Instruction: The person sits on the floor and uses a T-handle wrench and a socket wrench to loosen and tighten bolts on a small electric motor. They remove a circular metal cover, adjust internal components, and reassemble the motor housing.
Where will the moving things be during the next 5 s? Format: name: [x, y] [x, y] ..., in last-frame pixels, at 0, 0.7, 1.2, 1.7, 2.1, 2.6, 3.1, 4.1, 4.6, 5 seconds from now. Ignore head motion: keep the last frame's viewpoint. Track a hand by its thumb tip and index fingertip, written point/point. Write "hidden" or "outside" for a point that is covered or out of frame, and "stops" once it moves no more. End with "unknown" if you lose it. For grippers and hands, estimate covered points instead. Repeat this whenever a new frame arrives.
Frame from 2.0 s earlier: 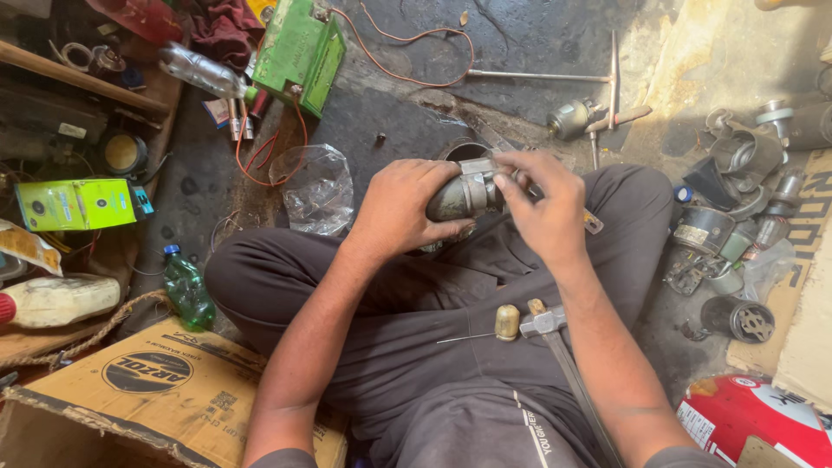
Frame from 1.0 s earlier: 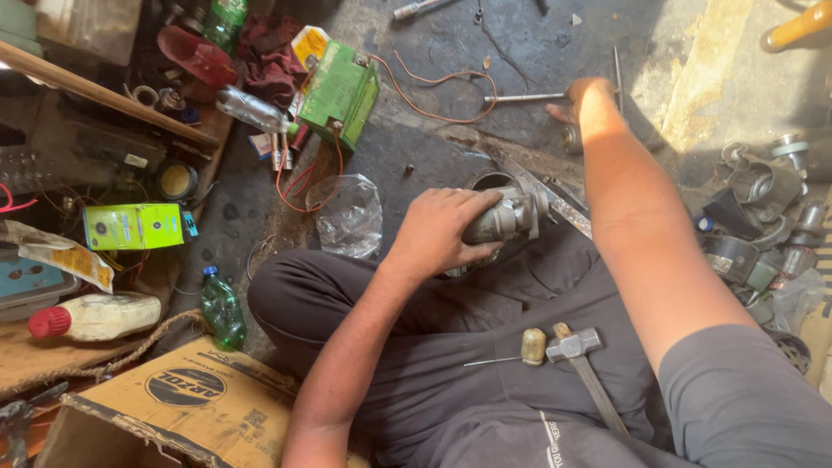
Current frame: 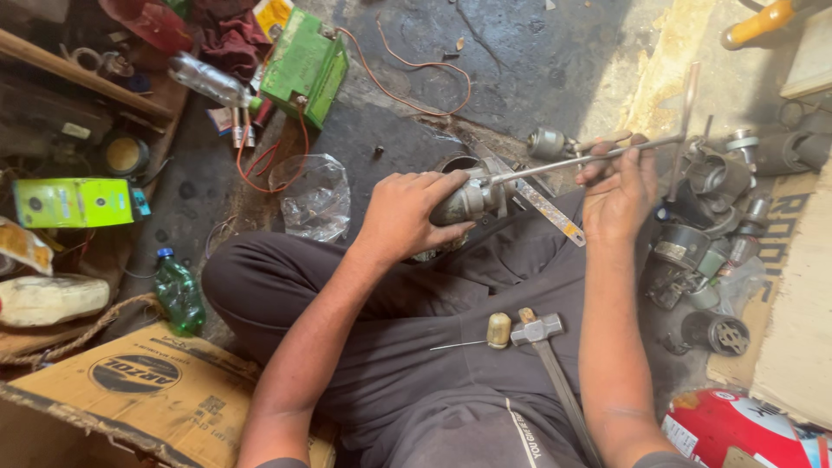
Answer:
long steel T-handle wrench: [598, 156] [592, 157] [586, 158] [565, 143] [572, 151] [589, 172] [595, 175] [586, 173] [580, 170] [587, 167]
left hand: [467, 226]/[461, 172] [473, 229]/[462, 172] [474, 220]/[446, 188] [473, 221]/[467, 176] [479, 233]/[472, 170] [457, 216]/[468, 184] stops
right hand: [638, 147]/[635, 133] [629, 148]/[623, 138] [617, 156]/[609, 135] [595, 141]/[584, 146] [675, 110]/[654, 95] [665, 133]/[649, 149] [704, 139]/[677, 118] [712, 136]/[678, 157] [667, 152]/[680, 132] [731, 149]/[679, 173]

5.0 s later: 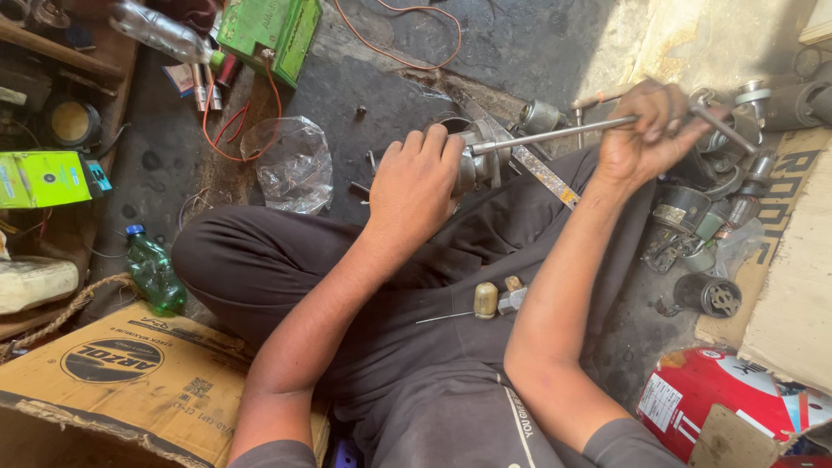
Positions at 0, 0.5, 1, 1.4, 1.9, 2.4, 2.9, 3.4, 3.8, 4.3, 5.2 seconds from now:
long steel T-handle wrench: [588, 127] [587, 132] [592, 124] [593, 148] [591, 159] [584, 186] [578, 185] [577, 183] [591, 180] [589, 168] [592, 168]
grey and black starter motor: [464, 169] [463, 169] [463, 171] [455, 174] [451, 175] [447, 180] [447, 174] [449, 173] [451, 171] stops
left hand: [449, 190]/[454, 149] [452, 194]/[454, 148] [455, 196]/[453, 152] [445, 195]/[448, 158] [435, 187]/[448, 151] [426, 199]/[448, 157] [423, 185]/[444, 150] [419, 179]/[448, 145] [421, 166]/[439, 147] [424, 161]/[452, 135] [422, 170]/[449, 140]
right hand: [742, 103]/[683, 131] [698, 101]/[699, 85] [708, 83]/[674, 94] [705, 133]/[696, 106] [687, 149]/[673, 163] [649, 219]/[673, 180] [627, 191]/[639, 192] [635, 182]/[655, 211] [734, 197]/[674, 199] [733, 144]/[682, 183] [695, 164]/[670, 187]

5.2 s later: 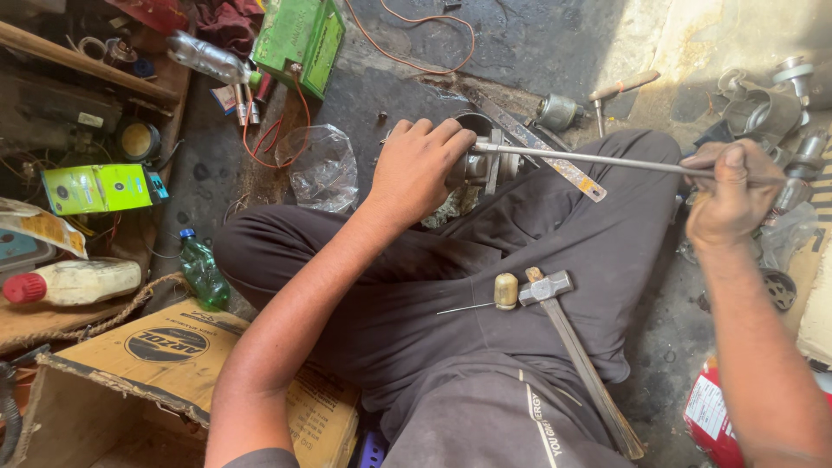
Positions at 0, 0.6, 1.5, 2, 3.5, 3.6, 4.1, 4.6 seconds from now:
long steel T-handle wrench: [618, 161] [621, 162] [612, 161] [609, 158] [617, 155] [634, 150] [606, 199] [605, 195]
grey and black starter motor: [469, 165] [471, 163] [468, 161] [468, 162] [473, 158] [475, 155] [477, 156] [482, 153]
left hand: [443, 170]/[467, 139] [453, 172]/[468, 140] [452, 173]/[465, 137] [453, 167]/[465, 139] [459, 167]/[471, 132] [458, 168]/[470, 133] [473, 177]/[473, 131] [460, 157]/[471, 132]
right hand: [728, 149]/[704, 176] [676, 186]/[679, 162] [671, 182]/[668, 158] [672, 179]/[663, 155] [678, 170]/[694, 187] [702, 177]/[728, 193] [649, 218]/[684, 217] [649, 204]/[681, 211]

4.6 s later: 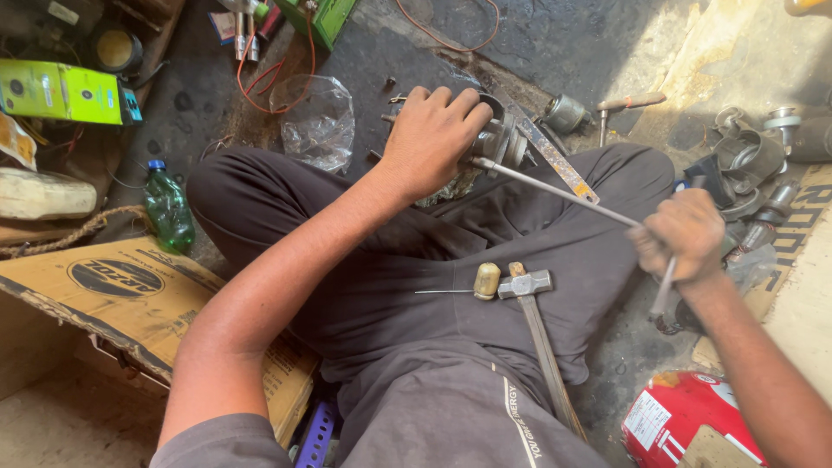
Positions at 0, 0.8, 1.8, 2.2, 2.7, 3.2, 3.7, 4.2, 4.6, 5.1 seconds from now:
long steel T-handle wrench: [591, 205] [605, 196] [597, 194] [588, 202] [586, 200] [587, 197] [611, 184] [615, 165] [607, 162] [613, 151]
left hand: [461, 140]/[477, 115] [476, 156]/[486, 121] [463, 145]/[480, 115] [453, 146]/[475, 112] [455, 152]/[481, 112] [461, 146]/[482, 113] [470, 158]/[482, 117] stops
right hand: [631, 221]/[659, 232] [655, 189]/[674, 217] [674, 231]/[683, 205] [617, 215]/[648, 219] [640, 202]/[663, 230] [638, 204]/[645, 236] [663, 206]/[689, 221] [651, 187]/[691, 192] [675, 160]/[683, 188] [713, 138]/[693, 161]

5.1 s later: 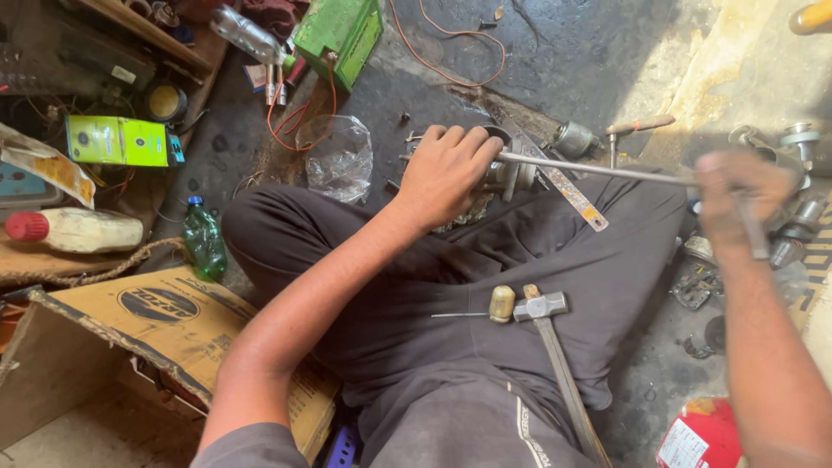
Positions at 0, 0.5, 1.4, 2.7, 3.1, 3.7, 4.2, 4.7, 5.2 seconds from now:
long steel T-handle wrench: [624, 173] [655, 96] [650, 87] stops
grey and black starter motor: [493, 173] [470, 160] [541, 145] [518, 158] [518, 158] [522, 159] [511, 152] stops
left hand: [485, 187]/[501, 140] [464, 178]/[465, 114] [370, 102]/[392, 84] [539, 194]/[521, 143] [545, 204]/[525, 145] [545, 204]/[532, 154] [434, 120]/[430, 99] [416, 110]/[403, 106] [500, 166]/[499, 142]
right hand: [725, 157]/[708, 180] [715, 73]/[740, 85] [565, 192]/[631, 135] [550, 207]/[558, 191] [550, 217]/[556, 203] [567, 208]/[577, 191] [621, 209]/[634, 202] [590, 238]/[598, 232] [565, 243]/[580, 227]

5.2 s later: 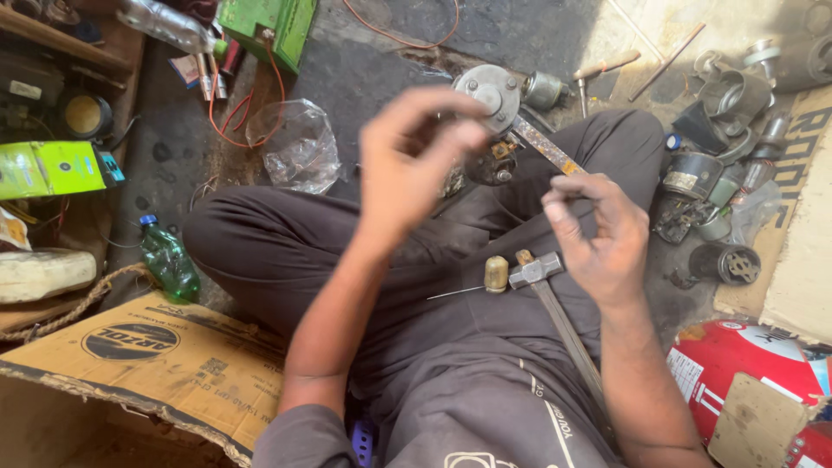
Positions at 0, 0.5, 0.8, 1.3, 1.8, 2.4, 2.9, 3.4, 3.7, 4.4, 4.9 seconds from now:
grey and black starter motor: [489, 114] [489, 114] [489, 114] [487, 117] [484, 119] [482, 118] [479, 115] [479, 116] [481, 115] [482, 120] [470, 122]
crumpled dirty rag: [450, 179] [450, 179] [450, 179] [450, 179] [450, 179] [450, 179] [297, 99] [261, 101] stops
left hand: [473, 133]/[468, 107] [473, 141]/[478, 108] [446, 132]/[445, 112] [475, 161]/[466, 131] [481, 174]/[452, 91] [405, 140]/[393, 111] [303, 111]/[268, 93] [389, 127]/[352, 89] [403, 134]/[371, 98] [515, 204]/[462, 90] [485, 187]/[416, 89]
right hand: [551, 202]/[563, 184] [531, 163]/[536, 151] [520, 156]/[526, 139] [512, 158]/[525, 139] [500, 153]/[528, 153] [505, 153]/[529, 147] [498, 150]/[521, 147] [508, 162]/[523, 153] [510, 157]/[528, 151] [559, 232]/[580, 223] [529, 154]/[522, 135]

